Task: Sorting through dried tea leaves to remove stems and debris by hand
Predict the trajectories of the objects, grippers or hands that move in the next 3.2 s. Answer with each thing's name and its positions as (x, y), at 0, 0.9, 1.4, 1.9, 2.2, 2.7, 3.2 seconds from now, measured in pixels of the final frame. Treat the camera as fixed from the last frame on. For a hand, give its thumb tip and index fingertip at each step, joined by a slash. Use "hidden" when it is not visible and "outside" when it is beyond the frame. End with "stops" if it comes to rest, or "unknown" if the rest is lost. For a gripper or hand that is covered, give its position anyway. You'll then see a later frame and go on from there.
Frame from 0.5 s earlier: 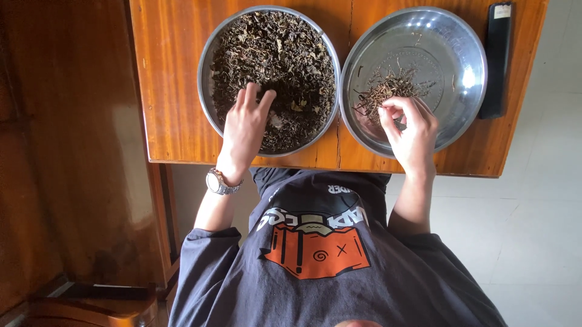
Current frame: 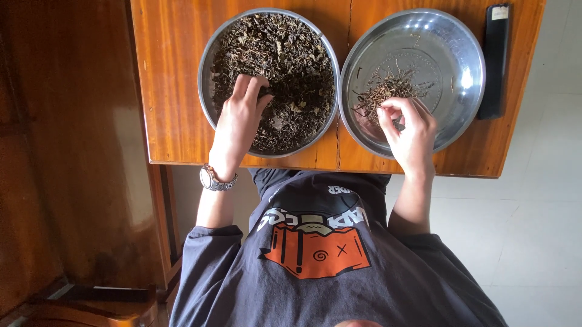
dried tea leaf with stem: hidden hidden hidden hidden hidden (275, 82) (322, 127)
left hand: (271, 96)/(268, 86) (256, 72)/(244, 55) (273, 70)/(276, 66) (265, 75)/(279, 67) (261, 81)/(279, 72) (276, 86)/(275, 80) (314, 131)/(314, 126)
right hand: (382, 108)/(384, 106) (385, 108)/(386, 109) (387, 109)/(390, 109) (385, 108)/(387, 106) (384, 109)/(388, 108) (383, 109)/(386, 108) (325, 128)/(327, 124)

